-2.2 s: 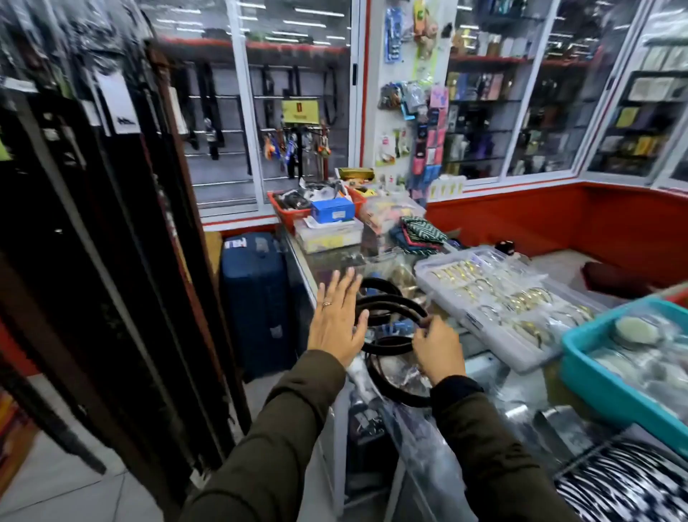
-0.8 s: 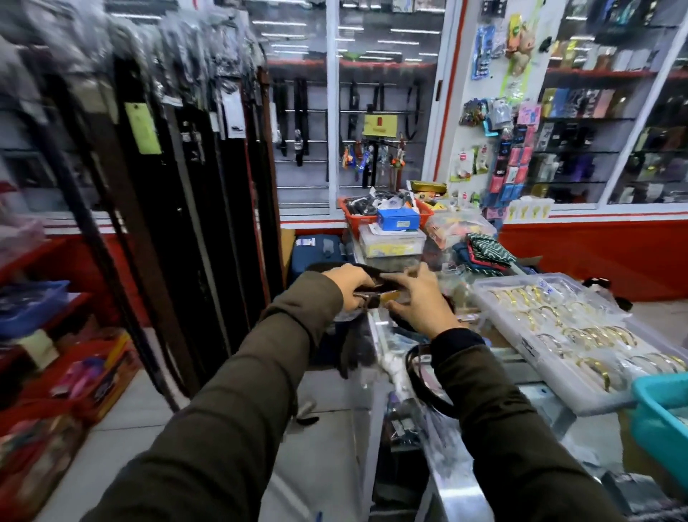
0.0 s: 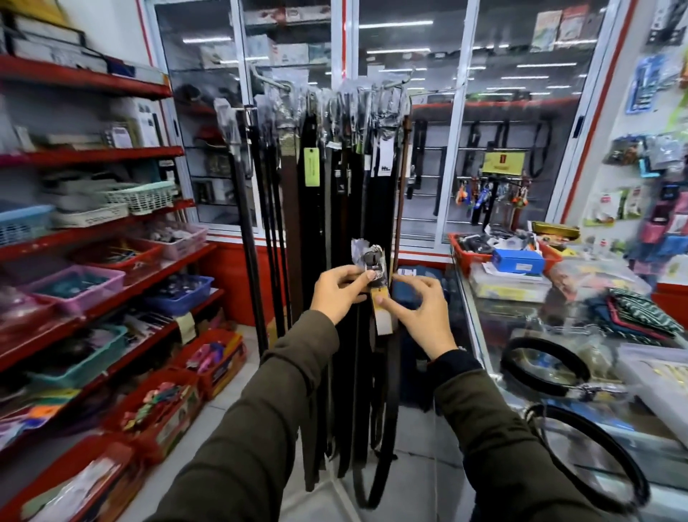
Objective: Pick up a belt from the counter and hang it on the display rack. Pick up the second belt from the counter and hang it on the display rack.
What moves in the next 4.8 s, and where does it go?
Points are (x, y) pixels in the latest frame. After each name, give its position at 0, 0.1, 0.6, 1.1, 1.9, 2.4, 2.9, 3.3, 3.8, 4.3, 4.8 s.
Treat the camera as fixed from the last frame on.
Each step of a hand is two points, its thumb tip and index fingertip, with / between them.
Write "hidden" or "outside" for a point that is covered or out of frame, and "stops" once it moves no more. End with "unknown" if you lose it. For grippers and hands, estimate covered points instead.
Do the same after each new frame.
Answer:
black belt with yellow-white tag: (387, 361) (377, 351) (307, 260) (286, 221) (295, 229) (295, 261) stops
black belt with yellow barcode tag: (586, 455) (586, 455) (586, 455) (586, 455) (586, 455) (586, 455) (586, 455) (586, 449) (573, 447) (475, 376) (377, 361)
left hand: (372, 276)/(371, 276) (362, 261)/(360, 260) (284, 155)/(281, 150) (252, 91)/(250, 96) (272, 120)/(271, 115) (325, 219)/(320, 192) (466, 355)/(469, 328) (518, 450)/(558, 429) (548, 465)/(553, 455) (461, 379)/(458, 375) (369, 293)/(371, 283)
right hand: (380, 297)/(390, 280) (366, 284)/(369, 279) (301, 174)/(299, 169) (264, 109)/(267, 110) (293, 139)/(292, 135) (362, 230)/(368, 202) (511, 391)/(509, 367) (544, 494)/(566, 487) (579, 500)/(576, 487) (479, 368)/(500, 356) (386, 302)/(390, 288)

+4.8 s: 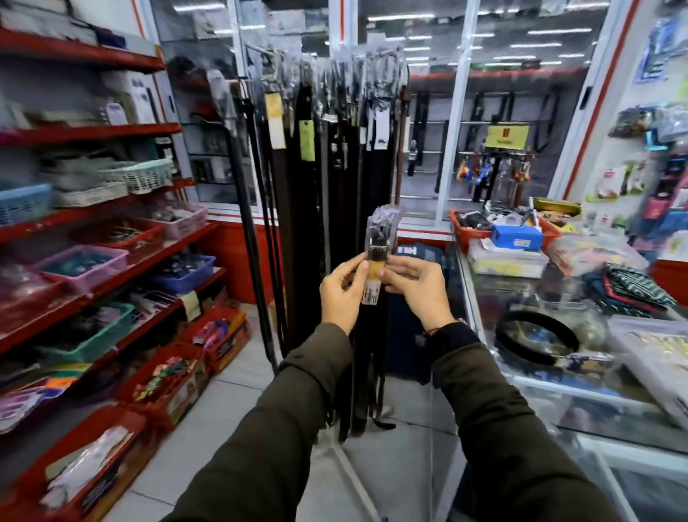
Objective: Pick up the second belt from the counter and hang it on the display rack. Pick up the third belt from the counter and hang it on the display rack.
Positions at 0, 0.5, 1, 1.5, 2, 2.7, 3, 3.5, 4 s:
black belt with yellow barcode tag: (369, 328) (289, 263) (250, 192) (274, 201) (279, 208) stops
black belt with plastic-wrapped buckle: (537, 338) (537, 338) (537, 338) (537, 338) (537, 338) (537, 332) (536, 333) (499, 320) (441, 311)
left hand: (363, 265)/(365, 256) (278, 160)/(278, 161) (242, 61)/(247, 72) (257, 100)/(255, 96) (331, 216)/(331, 186) (509, 329)/(519, 316) (531, 354)/(534, 351) (509, 327)/(517, 324) (426, 303)/(433, 289)
right hand: (379, 273)/(383, 260) (292, 176)/(297, 161) (257, 71)/(259, 73) (282, 117)/(281, 101) (354, 216)/(361, 196) (546, 366)/(538, 369) (556, 370)/(554, 362) (525, 336)/(528, 334) (446, 295)/(453, 290)

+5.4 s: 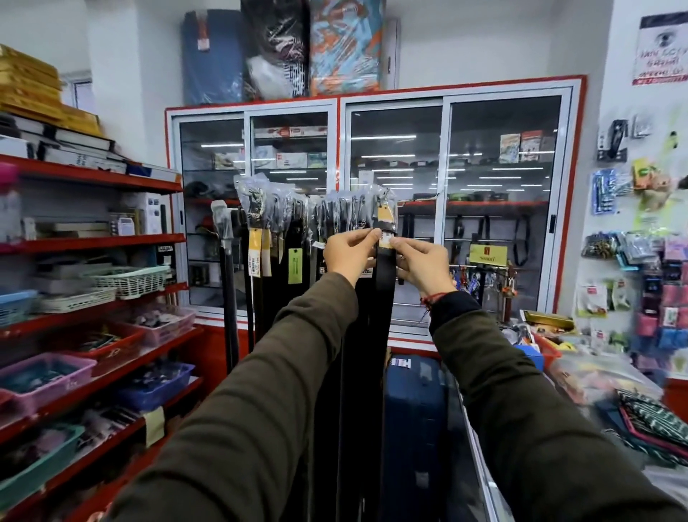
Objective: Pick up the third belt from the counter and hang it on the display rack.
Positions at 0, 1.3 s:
black belt with plastic-wrapped buckle: (381, 334) (358, 285)
left hand: (379, 232)/(375, 235) (241, 238)/(232, 202)
right hand: (391, 241)/(387, 241) (267, 238)/(271, 201)

